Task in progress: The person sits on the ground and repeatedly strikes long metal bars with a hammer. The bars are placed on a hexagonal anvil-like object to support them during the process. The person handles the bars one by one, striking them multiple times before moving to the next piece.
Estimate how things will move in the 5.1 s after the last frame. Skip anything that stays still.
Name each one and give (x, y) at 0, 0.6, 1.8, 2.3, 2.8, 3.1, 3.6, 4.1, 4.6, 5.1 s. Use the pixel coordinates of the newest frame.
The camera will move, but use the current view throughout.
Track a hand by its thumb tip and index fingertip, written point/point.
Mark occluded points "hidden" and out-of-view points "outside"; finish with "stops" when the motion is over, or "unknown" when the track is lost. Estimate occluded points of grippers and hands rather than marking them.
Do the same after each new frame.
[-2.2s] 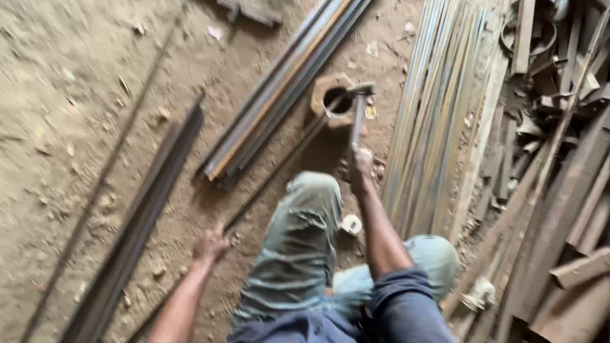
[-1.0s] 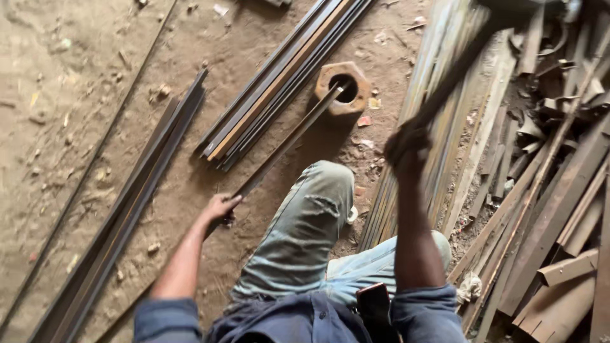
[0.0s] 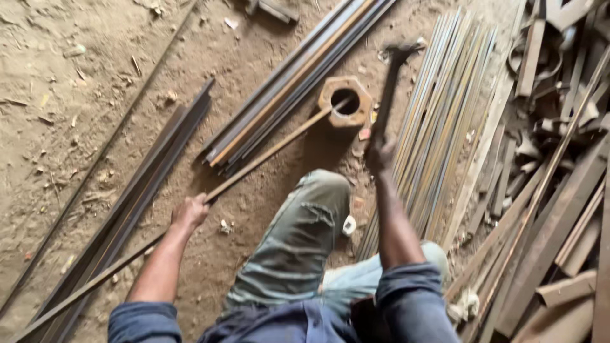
hammer: (389, 93) (384, 95) (482, 64) (356, 131) (438, 82) (373, 134) (364, 185) (363, 186) (359, 178) (360, 176)
long steel angle bar: (191, 208) (193, 195) (230, 194) (226, 201) (238, 206) (241, 209) (323, 126) (340, 109) (381, 98) (503, 100)
left hand: (208, 198)/(206, 190) (211, 192)/(208, 195) (229, 192)/(220, 212) (233, 198)/(223, 220) (237, 202)/(229, 224) (241, 204)/(232, 228) (312, 145)/(304, 150) (235, 212)/(229, 199) (309, 197)/(315, 199) (477, 184)/(511, 157)
right hand: (378, 124)/(373, 131) (377, 130)/(370, 136) (443, 128)/(425, 130) (361, 157)/(363, 164) (397, 132)/(393, 136) (363, 167)/(367, 165) (367, 198)/(372, 203) (354, 182)/(376, 184) (355, 179)/(369, 184) (396, 164)/(418, 161)

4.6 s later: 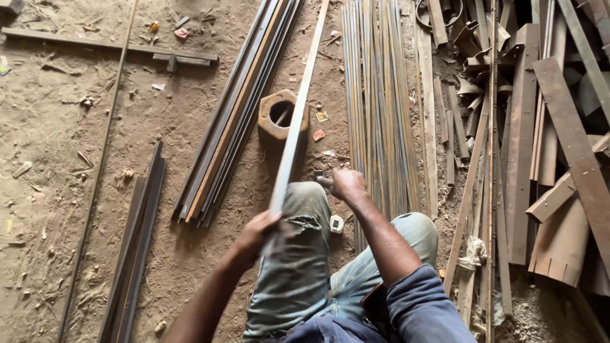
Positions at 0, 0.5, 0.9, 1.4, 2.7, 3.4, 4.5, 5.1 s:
hammer: (328, 182) (326, 180) (325, 178) (327, 179) hidden (385, 95) (323, 146) (315, 135)
long steel angle bar: (300, 110) (349, 74) (349, 73) (354, 75) (341, 88) (294, 121) (290, 126) (348, 88)
left hand: (277, 216)/(287, 216) (360, 143)/(387, 111) (356, 136)/(401, 141) (356, 129)/(399, 149) (338, 141)/(381, 133) (269, 188)/(258, 199) (280, 189)/(275, 190) (340, 98)/(364, 85)
right hand: (324, 185)/(339, 184) (339, 156)/(353, 146) (334, 170)/(337, 164) (338, 178)/(336, 171) (351, 188)/(361, 174) (376, 158)/(399, 134) (331, 171)/(337, 169) (325, 171)/(336, 174)

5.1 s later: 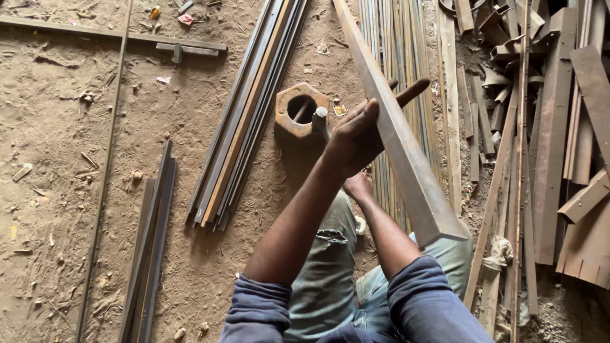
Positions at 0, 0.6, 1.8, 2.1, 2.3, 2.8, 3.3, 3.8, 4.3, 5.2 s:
hammer: (325, 131) (327, 132) (331, 145) (330, 147) (336, 146) (382, 76) (325, 125) (340, 146) (338, 148) (343, 142)
long steel angle bar: (378, 91) (382, 88) (378, 92) (301, 125) (299, 107) (316, 107) (317, 94) (307, 98) (322, 104) (394, 76)
left hand: (370, 103)/(396, 88) (369, 97)/(398, 75) (390, 194)/(419, 171) (273, 253)/(276, 243) (255, 246)/(238, 235) (296, 163)/(275, 142) (296, 161)/(274, 135) (286, 181)/(268, 159) (307, 205)/(320, 202) (395, 154)/(418, 124)
right hand: (336, 169)/(346, 172) (336, 172)/(347, 164) (339, 170)/(347, 162) (340, 170)/(347, 164) (345, 168)/(348, 165) (395, 119)/(380, 135) (343, 145)/(342, 137) (352, 172)/(362, 163) (346, 169)/(355, 160) (350, 162)/(365, 149)

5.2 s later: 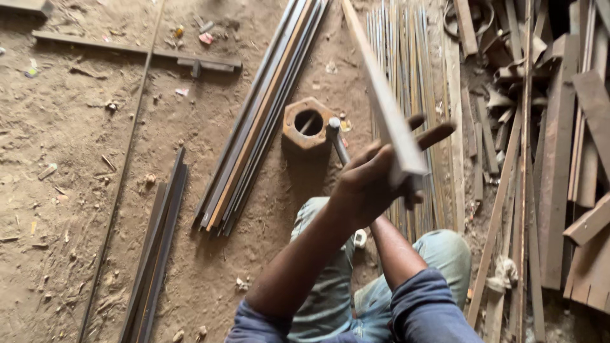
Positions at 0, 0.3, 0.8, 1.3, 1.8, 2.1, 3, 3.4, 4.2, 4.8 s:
hammer: (340, 150) (341, 154) (346, 155) (360, 146) (434, 17) (322, 128) (344, 150) (347, 148) (356, 150) (358, 153)
long steel angle bar: (377, 84) (313, 122) (314, 105) (291, 130) (259, 214) (253, 236) (271, 212) (210, 262) (143, 305) (133, 301)
left hand: (378, 155)/(401, 129) (309, 182)/(292, 167) (292, 172)/(283, 150) (262, 211)/(255, 200) (232, 293)/(228, 290) (236, 295)/(231, 290) (294, 215)/(278, 210) (225, 262)/(225, 257) (183, 264)/(147, 277) (168, 255)/(144, 269)
right hand: (347, 169)/(361, 157) (349, 177)/(359, 171) (351, 174)/(364, 169) (368, 167)/(364, 173) (392, 75)/(392, 47) (338, 152)/(343, 144) (356, 177)/(365, 170) (360, 178)/(370, 173) (367, 178)/(376, 178) (368, 181)/(375, 178)

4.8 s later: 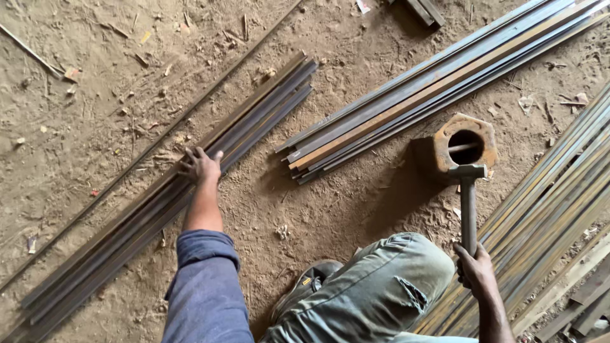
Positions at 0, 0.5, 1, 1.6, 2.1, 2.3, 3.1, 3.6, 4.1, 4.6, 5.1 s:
hammer: (468, 210) (468, 209) (443, 234) (435, 226) (430, 220) (429, 221) (432, 222) (430, 221) (435, 226) (434, 232) (422, 217)
long steel angle bar: (173, 174) (212, 139) stops
long steel angle bar: (419, 69) (419, 69) (419, 69) (419, 69) (419, 69) (419, 69) (416, 76) (443, 81) (481, 140) (486, 153) (588, 240)
rusty orange angle bar: (443, 86) (443, 86) (443, 86) (443, 86) (443, 86) (450, 113) (424, 116) stops
left hand: (221, 149)/(193, 143) (254, 142)/(238, 126) (317, 160)/(311, 136) (315, 158)/(306, 143) (308, 155)/(301, 142) (317, 150)/(303, 137) (298, 138)/(278, 123) (301, 152)/(291, 151) (361, 210)/(361, 182) (333, 174)/(338, 154) (446, 250)/(446, 249)
right hand: (456, 244)/(462, 245) (454, 243)/(459, 245) (450, 261)/(455, 256) (439, 246)/(444, 242) (434, 239)/(439, 238) (432, 239)/(437, 238) (437, 240)/(442, 238) (428, 226)/(435, 233) (428, 239)/(437, 238) (429, 247)/(434, 241) (420, 230)/(423, 228)

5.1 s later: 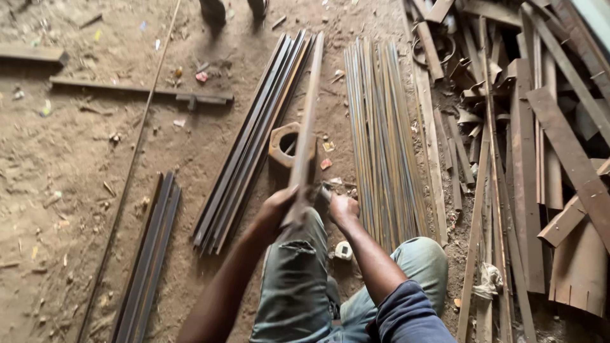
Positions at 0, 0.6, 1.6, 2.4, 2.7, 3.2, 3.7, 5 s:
hammer: (326, 195) hidden (330, 205) (425, 73) (329, 117) (374, 50) (316, 151) (320, 166)
long steel angle bar: (308, 124) (338, 83) (285, 134) (297, 130) (297, 132) (290, 132) (295, 133) (351, 96)
left hand: (295, 193)/(305, 194) (338, 133)/(363, 106) (275, 220)/(273, 226) (266, 224)/(264, 216) (266, 224)/(263, 216) (255, 242)/(253, 237) (255, 246)/(251, 239) (337, 136)/(371, 121)
right hand: (332, 205)/(335, 202) (322, 195)/(336, 178) (333, 225)/(336, 216) (408, 115)/(390, 116) (328, 142)/(326, 136) (377, 64)/(368, 56) (327, 188)/(329, 186) (329, 191)/(339, 189)

